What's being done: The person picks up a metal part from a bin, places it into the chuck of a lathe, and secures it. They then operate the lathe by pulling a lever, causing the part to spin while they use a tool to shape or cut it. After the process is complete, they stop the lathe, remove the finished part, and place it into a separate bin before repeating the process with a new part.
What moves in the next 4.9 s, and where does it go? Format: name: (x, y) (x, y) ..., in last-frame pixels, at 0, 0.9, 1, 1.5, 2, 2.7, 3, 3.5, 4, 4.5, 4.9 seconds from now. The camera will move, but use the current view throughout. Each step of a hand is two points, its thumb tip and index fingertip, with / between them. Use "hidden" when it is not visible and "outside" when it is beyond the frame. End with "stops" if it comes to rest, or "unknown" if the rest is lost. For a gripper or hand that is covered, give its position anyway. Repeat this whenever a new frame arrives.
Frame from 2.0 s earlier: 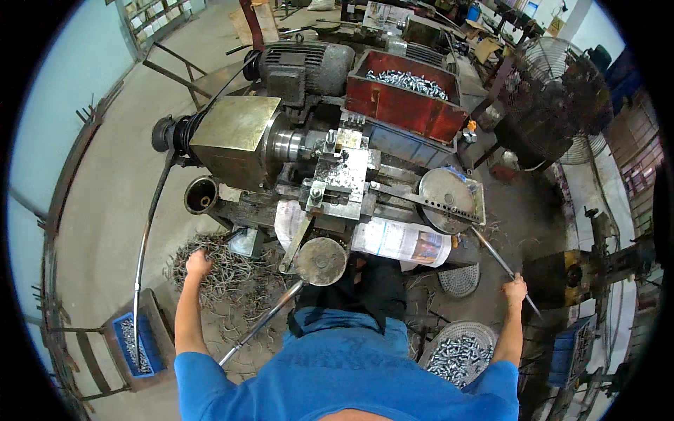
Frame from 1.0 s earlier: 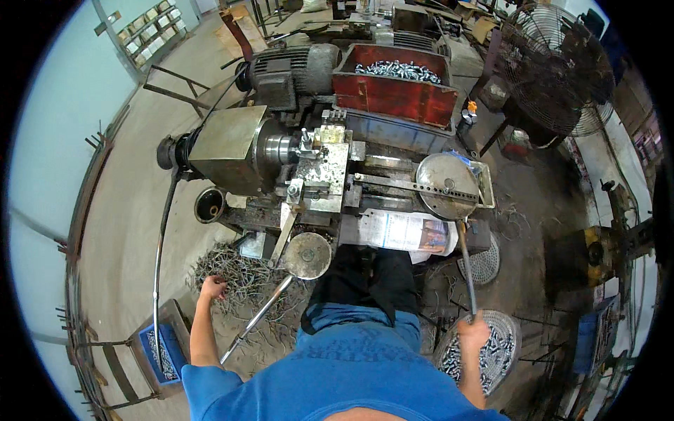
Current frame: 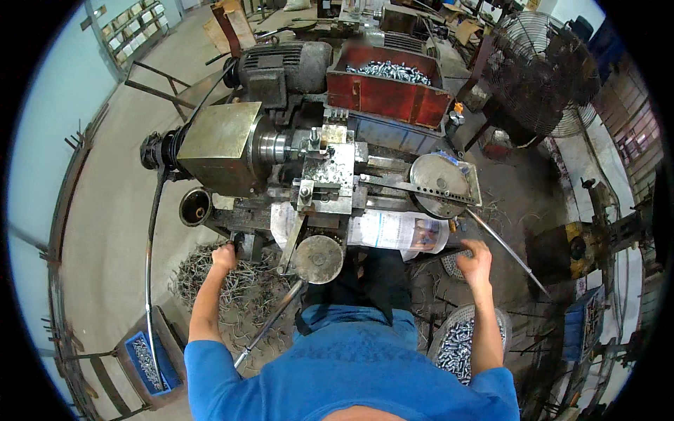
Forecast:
long bent chuck clamping lever: (150, 258) (173, 284) (171, 276) (170, 261) (154, 248) (159, 238) (161, 235) (167, 298) (167, 298) (167, 298) (165, 282)
small bent metal part: hidden hidden hidden hidden hidden (464, 320) (469, 316) (385, 240) (347, 236) (320, 219) (302, 143)
left hand: (239, 255)/(230, 251) (185, 281)/(172, 282) (182, 275)/(174, 280) (180, 268)/(179, 272) (163, 255)/(167, 253) (166, 252)/(169, 251) (171, 253)/(170, 254) (299, 231)/(308, 231) (344, 239)/(338, 254) (305, 229)/(302, 232) (174, 275)/(164, 274)
right hand: (462, 257)/(464, 242) (298, 166)/(299, 160) (299, 165)/(301, 157) (419, 114)/(415, 89) (492, 306)/(495, 300) (462, 327)/(465, 324) (462, 327)/(465, 323) (406, 279)/(393, 251) (359, 271)/(343, 251) (337, 241)/(320, 225) (305, 161)/(308, 153)

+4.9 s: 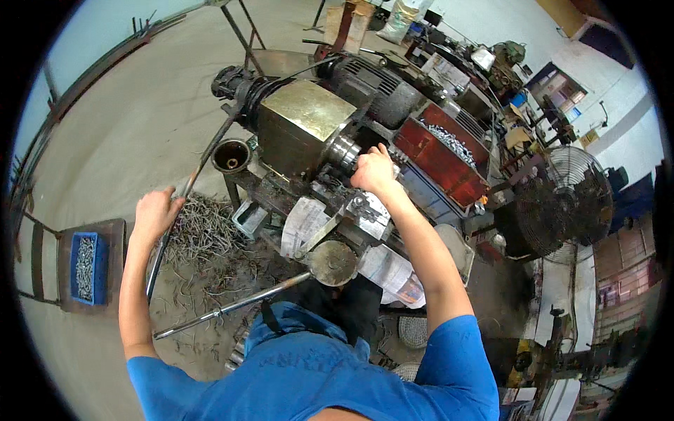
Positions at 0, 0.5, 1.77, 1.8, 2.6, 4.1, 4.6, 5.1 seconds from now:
steel feed lever: hidden hidden (468, 329) (465, 330) (420, 330) (472, 330) stops
long bent chuck clamping lever: (179, 202) (177, 204) (155, 177) (155, 177) (155, 177) (155, 177) (174, 210) (183, 187)
lathe tool carriage: (369, 214) (369, 214) (356, 196) (352, 196) (347, 193) (377, 200) stops
left hand: (186, 202)/(175, 195) (171, 221)/(163, 216) (219, 222)/(214, 218) (214, 228)/(210, 224) (202, 245)/(200, 246) (161, 156)/(154, 156) (187, 213)/(173, 211) (191, 199)/(187, 204)
right hand: (358, 177)/(363, 172) (359, 178)/(359, 169) (465, 346)/(475, 338) (462, 348)/(471, 341) (401, 367)/(410, 365) (354, 179)/(355, 172) (357, 175)/(363, 169) (469, 203)/(477, 183)

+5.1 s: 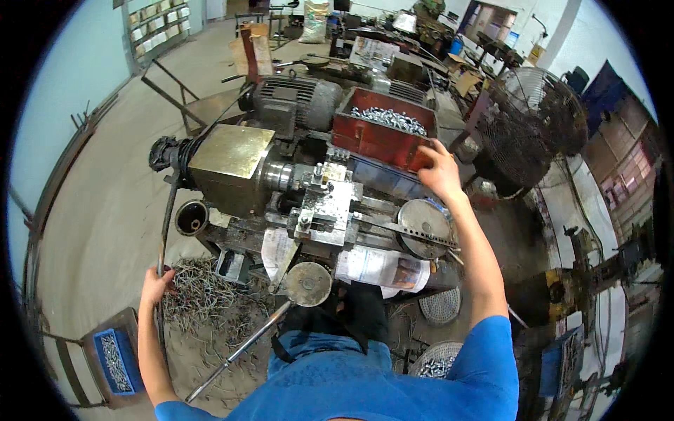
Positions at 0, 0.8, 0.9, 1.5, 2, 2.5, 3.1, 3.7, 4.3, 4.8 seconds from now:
long bent chuck clamping lever: (161, 263) (144, 249) (146, 247) hidden hidden hidden (156, 285) (156, 285) (162, 280) (123, 263)
small bent metal part: hidden (448, 362) (445, 359) (435, 299) (332, 255) (331, 256) (315, 262) (303, 212) (299, 176) (300, 178)
left hand: (171, 272)/(170, 276) (155, 255)/(159, 254) (155, 254)/(157, 254) (221, 240)/(222, 230) (317, 243)/(329, 245) (323, 248)/(318, 258) (315, 260)/(306, 264) (231, 239)/(236, 237) (170, 294)/(160, 287) (117, 272)/(118, 269)
right hand: (423, 171)/(423, 149) (442, 367)/(445, 363) (441, 364)/(443, 362) (422, 314)/(426, 306) (337, 297)/(338, 289) (329, 290)/(330, 279) (327, 289)/(313, 271) (313, 233)/(304, 218) (307, 193)/(302, 186) (307, 193)/(303, 187)

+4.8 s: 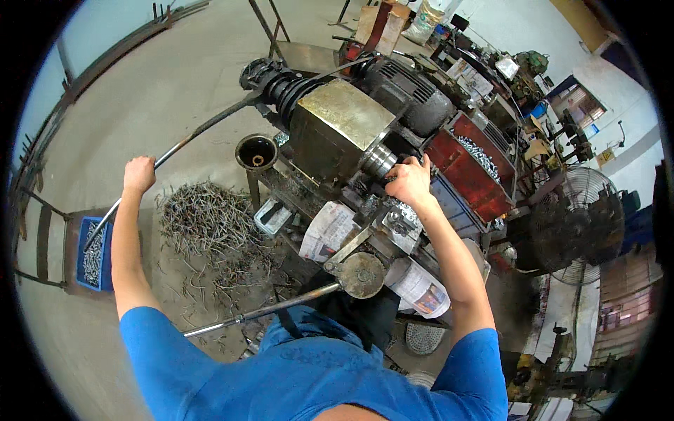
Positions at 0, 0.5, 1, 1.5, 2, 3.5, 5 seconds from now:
steel feed lever: (483, 346) (483, 346) (481, 340) (438, 341) (439, 338) (486, 343) (486, 343)
long bent chuck clamping lever: (158, 163) (170, 168) (170, 168) (170, 168) (170, 168) (174, 179) (199, 159)
lathe tool carriage: (400, 224) (400, 224) (383, 204) (379, 201) (376, 198) (407, 217) (407, 217)
left hand: (147, 170)/(149, 167) (264, 217)/(257, 205) (241, 209)/(242, 201) (205, 244)/(200, 240) (222, 235)/(221, 231) (186, 156)/(177, 159) (202, 176)/(201, 177)
right hand: (393, 189)/(390, 180) (454, 270)/(458, 253) (472, 349)/(482, 341) (416, 369)/(425, 368) (417, 368)/(430, 363) (390, 188)/(388, 180) (432, 390)/(438, 384)

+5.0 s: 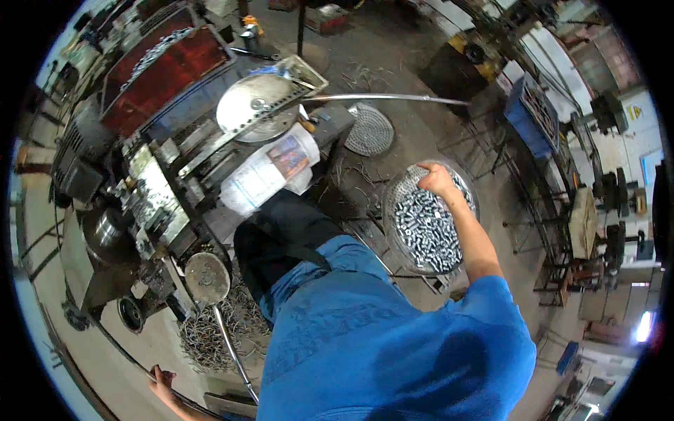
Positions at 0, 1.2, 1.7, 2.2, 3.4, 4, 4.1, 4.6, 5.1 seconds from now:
steel feed lever: (390, 97) (390, 97) (390, 97) (390, 97) (390, 97) (390, 97) (390, 97) (377, 98) (345, 161)
long bent chuck clamping lever: (142, 368) (166, 396) (166, 396) (166, 396) (166, 389) (151, 399) stops
lathe tool carriage: (156, 198) (156, 198) (156, 198) (156, 198) (156, 198) (156, 198) (156, 198) (183, 177) (162, 200)
small bent metal part: hidden (329, 194) (197, 281) (157, 294) (124, 209) (115, 217) stops
left hand: (154, 366)/(156, 365) (148, 338)/(146, 329) (193, 274)/(213, 275) (165, 299)/(174, 297) (187, 394)/(183, 397) (163, 353)/(160, 355) (183, 321)/(178, 322) (186, 323)/(180, 322) (210, 359)/(205, 354)
right hand: (422, 180)/(419, 168) (350, 203)/(333, 193) (230, 280)/(202, 279) (191, 287)/(173, 289) (134, 213)/(133, 204) (152, 198)/(136, 195) (187, 171)/(169, 165) (387, 104)/(381, 87) (386, 190)/(393, 180)

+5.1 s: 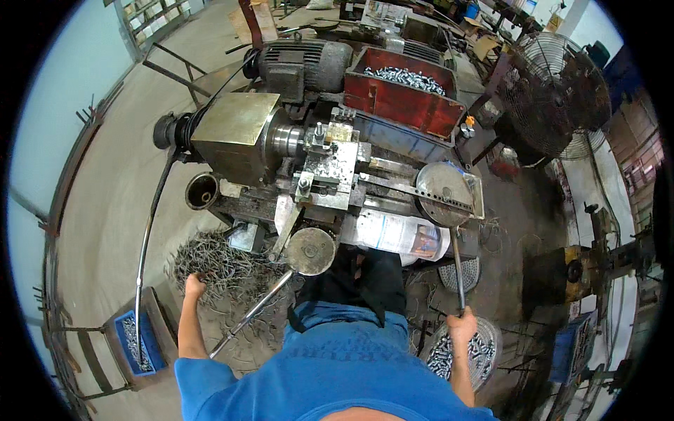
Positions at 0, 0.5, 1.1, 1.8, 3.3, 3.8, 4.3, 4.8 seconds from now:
steel feed lever: (459, 276) (456, 278) (508, 263) stops
long bent chuck clamping lever: (143, 247) (143, 247) (143, 247) (143, 247) (172, 240) stops
left hand: (203, 283)/(203, 276) (210, 270)/(211, 261) (236, 237)/(227, 236) (185, 224)/(181, 218) (186, 248)/(175, 250) stops
right hand: (453, 316)/(462, 314) (444, 318)/(455, 312) (458, 281)/(467, 265) (336, 159)/(329, 146) (321, 149)/(322, 143) (313, 154)/(311, 151) (324, 154)/(315, 146) (320, 158)/(311, 150)

